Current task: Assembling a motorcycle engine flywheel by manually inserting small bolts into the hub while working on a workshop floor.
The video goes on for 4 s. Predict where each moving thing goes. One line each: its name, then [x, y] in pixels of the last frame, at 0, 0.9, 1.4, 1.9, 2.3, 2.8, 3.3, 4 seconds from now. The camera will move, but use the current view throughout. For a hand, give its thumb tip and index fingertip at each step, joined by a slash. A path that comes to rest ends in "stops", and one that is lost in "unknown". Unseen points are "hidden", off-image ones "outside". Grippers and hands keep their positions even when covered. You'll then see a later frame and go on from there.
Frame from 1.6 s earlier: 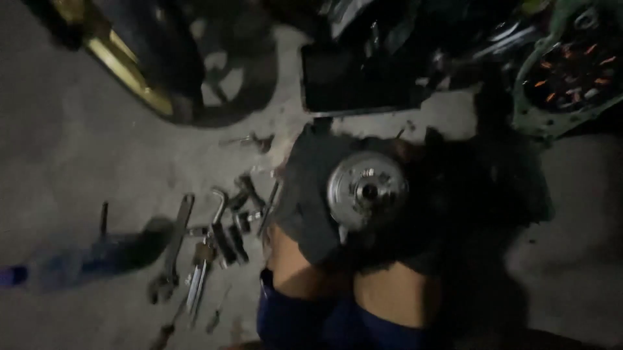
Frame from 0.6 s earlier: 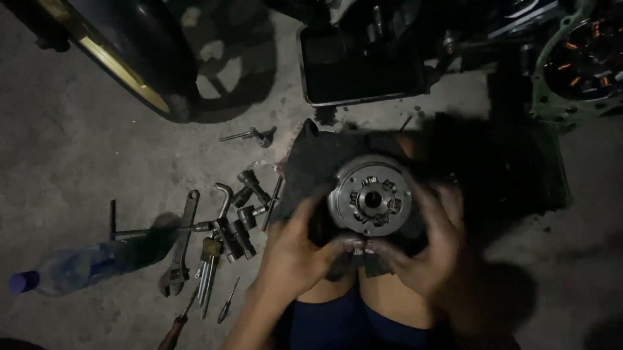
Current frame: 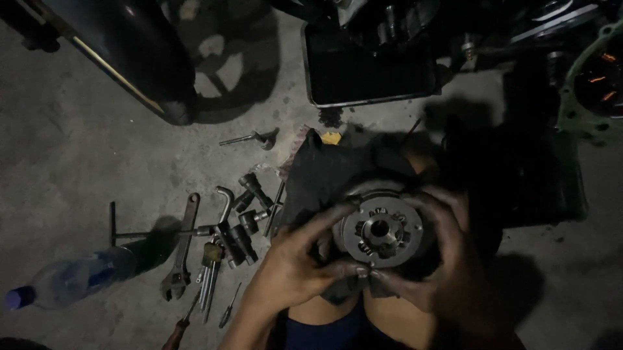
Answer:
round metal flywheel with starter clutch: [380, 228] [382, 231] [390, 221] stops
left hand: [355, 272]/[351, 208] [361, 276]/[359, 208] [255, 262]/[287, 229] [326, 292]/[349, 283] [327, 302]/[354, 307] [326, 296]/[356, 309] [325, 293]/[355, 300] [322, 295]/[348, 303]
right hand: [379, 270]/[410, 201] [385, 275]/[386, 223] [387, 278]/[415, 213] [386, 269]/[372, 249] [389, 271]/[376, 237] [390, 268]/[412, 221] [376, 256]/[383, 239] [378, 240]/[392, 210]

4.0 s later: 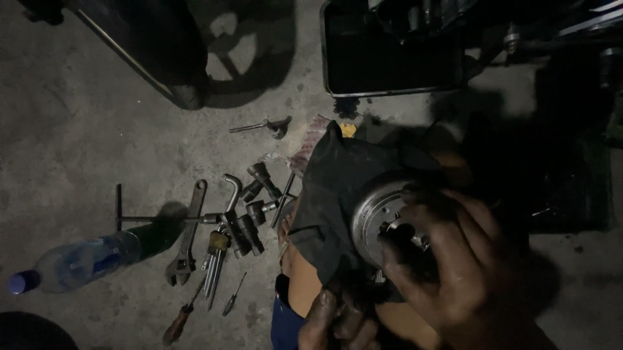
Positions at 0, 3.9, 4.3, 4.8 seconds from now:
left hand: [324, 293]/[350, 304] [366, 268]/[397, 191] [366, 270]/[397, 190] [366, 278]/[395, 193]
right hand: [388, 246]/[407, 214] [402, 323]/[413, 320] [417, 236]/[415, 218] [414, 237]/[405, 215]

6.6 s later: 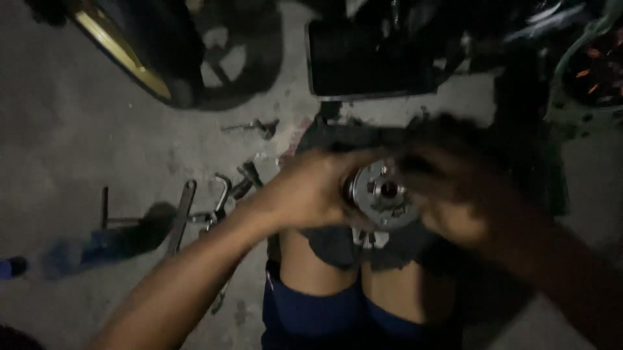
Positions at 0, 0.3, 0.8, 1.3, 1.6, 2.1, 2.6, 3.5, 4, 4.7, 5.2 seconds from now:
left hand: [367, 225]/[387, 152] [360, 230]/[388, 153] [361, 232]/[387, 150] [372, 230]/[377, 150] [374, 231]/[388, 150] [370, 231]/[389, 155] [374, 229]/[388, 145] [377, 237]/[390, 148] [371, 235]/[381, 152] [369, 235]/[376, 155] [371, 229]/[366, 165]
right hand: [427, 208]/[400, 180] [428, 203]/[399, 170] [410, 171]/[412, 149] [417, 175]/[425, 159] [413, 174]/[416, 157] [409, 182]/[406, 161] [406, 188]/[401, 175] [409, 198]/[399, 175] [405, 198]/[397, 179] [408, 189]/[411, 162] [396, 237]/[410, 155]

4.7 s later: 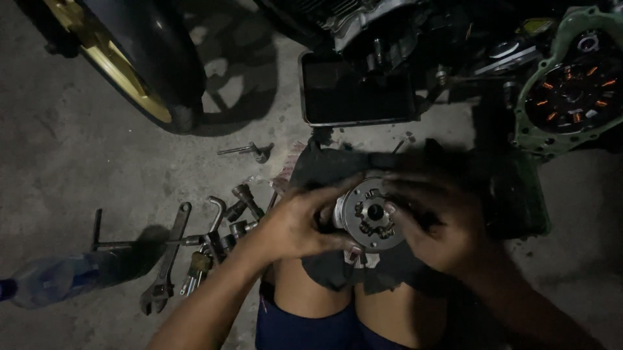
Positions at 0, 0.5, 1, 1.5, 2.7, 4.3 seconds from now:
left hand: [356, 255]/[360, 180] [357, 250]/[351, 189] [357, 251]/[360, 186] [354, 251]/[361, 190] [355, 249]/[359, 189] [353, 252]/[355, 197]
right hand: [390, 211]/[391, 186] [382, 257]/[391, 180] [388, 256]/[389, 217] [387, 254]/[391, 222] [401, 223]/[419, 211] [384, 216]/[379, 194]

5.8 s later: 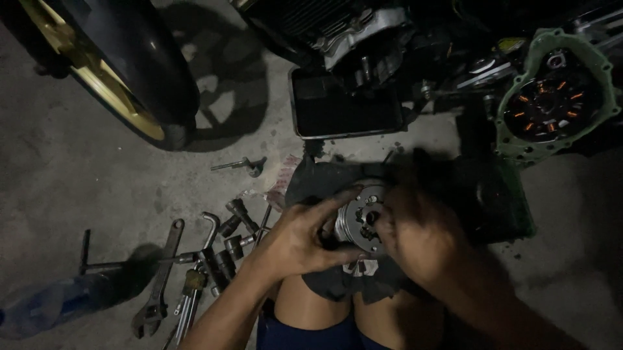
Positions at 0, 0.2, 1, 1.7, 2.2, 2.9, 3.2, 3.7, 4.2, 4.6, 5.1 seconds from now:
left hand: [361, 258]/[357, 194] [358, 259]/[356, 193] [356, 261]/[354, 195] [362, 262]/[357, 195] [362, 260]/[358, 195] [353, 259]/[352, 196] [350, 263]/[356, 197] [334, 244]/[330, 202] [250, 240]/[285, 221] stops
right hand: [386, 217]/[395, 200] [383, 220]/[395, 199] [383, 228]/[385, 208] [378, 216]/[389, 181] [376, 212]/[375, 186] [381, 265]/[385, 200] [376, 269]/[375, 195] [361, 258]/[393, 203] [350, 256]/[397, 213] [344, 259]/[399, 215] [349, 259]/[387, 226]

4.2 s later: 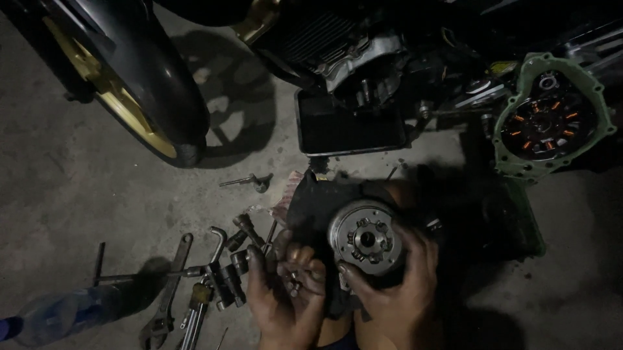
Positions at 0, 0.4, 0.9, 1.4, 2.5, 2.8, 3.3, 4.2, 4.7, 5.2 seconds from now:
handful of small bolts: [293, 282] [298, 285] [300, 283] [328, 289] hidden hidden hidden hidden hidden hidden
small steel bolt: hidden hidden hidden hidden [400, 230] [390, 226] [389, 229] [387, 234] [378, 230] [369, 226]
left hand: [252, 252]/[286, 234] [254, 255]/[288, 237] [256, 252]/[290, 236] [259, 258]/[334, 214] [364, 289]/[344, 219] [356, 281]/[346, 214] [358, 281]/[350, 211] [349, 277]/[362, 208] stops
right hand: [349, 269]/[393, 227] [342, 271]/[395, 230] [348, 272]/[384, 240] [355, 303]/[346, 281] [400, 238]/[404, 222] [393, 234]/[394, 220] [394, 235]/[395, 223] [385, 244]/[390, 237] [379, 240]/[384, 225] [377, 238]/[376, 226]

